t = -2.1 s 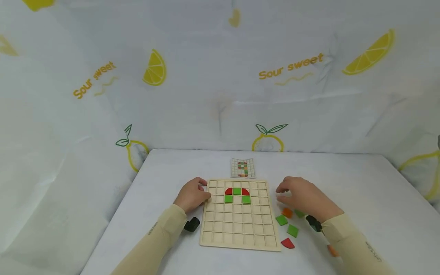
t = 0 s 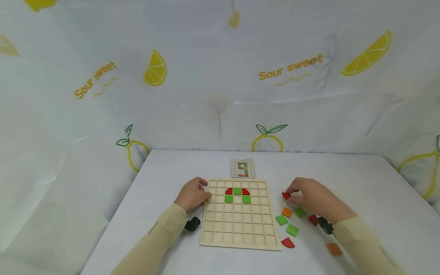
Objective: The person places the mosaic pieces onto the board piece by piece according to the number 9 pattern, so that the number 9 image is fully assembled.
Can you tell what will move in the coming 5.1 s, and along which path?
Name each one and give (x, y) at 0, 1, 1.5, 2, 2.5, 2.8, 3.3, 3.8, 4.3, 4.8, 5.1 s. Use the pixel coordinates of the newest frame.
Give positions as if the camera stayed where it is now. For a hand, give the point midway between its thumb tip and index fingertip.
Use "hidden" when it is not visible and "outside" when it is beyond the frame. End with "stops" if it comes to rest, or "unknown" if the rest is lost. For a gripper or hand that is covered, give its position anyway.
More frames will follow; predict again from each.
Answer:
red quarter-circle tile: (286, 196) (239, 198) (232, 203) (230, 205) stops
right hand: (293, 201) (245, 203) (238, 207) (236, 209) (235, 210) (235, 210) (235, 210) (235, 210) (241, 206) (294, 209) (306, 217)

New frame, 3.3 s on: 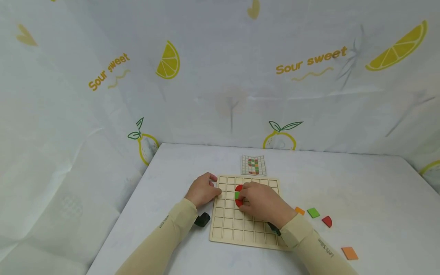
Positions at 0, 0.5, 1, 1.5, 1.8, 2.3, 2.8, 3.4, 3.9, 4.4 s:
green square tile: (313, 212) (313, 212) (313, 212) (313, 212) (313, 212) (314, 212) (303, 206) (267, 197) (252, 201) (250, 204)
right hand: (246, 208) (245, 208) (252, 204) (307, 209) (319, 218) (321, 216) (311, 210) (273, 202) (259, 205) (256, 208)

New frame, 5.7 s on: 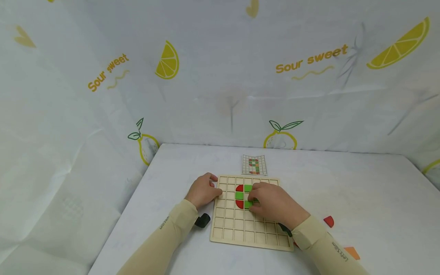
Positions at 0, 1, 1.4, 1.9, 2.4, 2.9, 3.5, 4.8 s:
orange square tile: hidden hidden hidden (300, 212) (300, 209) (290, 202) (272, 195) (258, 206)
right hand: (256, 208) (267, 205) (300, 212) (309, 219) (310, 216) (299, 207) (279, 200) (267, 209)

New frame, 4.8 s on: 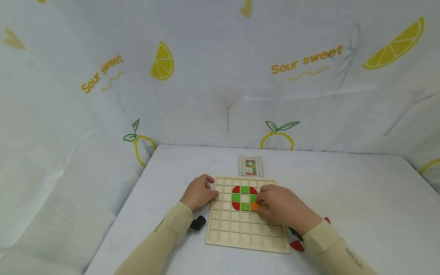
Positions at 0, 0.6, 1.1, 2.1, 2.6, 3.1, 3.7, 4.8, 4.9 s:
green square tile: (291, 221) (291, 221) (291, 221) (291, 221) (291, 219) (292, 215) (265, 210) (256, 215) (256, 216)
right hand: (263, 210) (264, 211) (264, 210) (300, 221) (299, 223) (299, 220) (273, 216) (264, 220) (264, 220)

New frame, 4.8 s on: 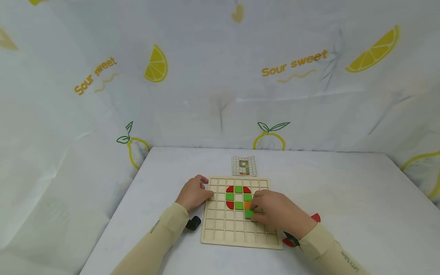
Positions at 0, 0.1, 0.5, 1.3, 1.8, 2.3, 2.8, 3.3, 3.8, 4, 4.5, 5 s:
green square tile: (294, 229) (294, 229) (294, 229) (294, 229) (294, 229) (294, 229) (294, 229) (294, 229) (290, 223) (287, 220) (271, 215) (253, 216)
right hand: (257, 218) (257, 218) (257, 218) (257, 218) (257, 218) (265, 213) (297, 228) (301, 233) (298, 228) (294, 225) (278, 220) (260, 221)

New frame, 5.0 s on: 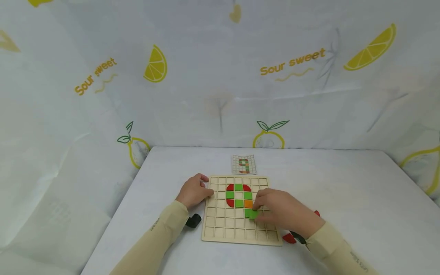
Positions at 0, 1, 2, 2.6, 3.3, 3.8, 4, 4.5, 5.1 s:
green square tile: (254, 215) (250, 222) stops
red quarter-circle tile: (317, 214) (317, 214) (317, 214) (317, 214) (316, 215) (321, 217) (323, 218) (307, 214) (275, 212)
right hand: (260, 219) (257, 227) (257, 228) (260, 224) (318, 223) (325, 223) (327, 223) (311, 219) (280, 218)

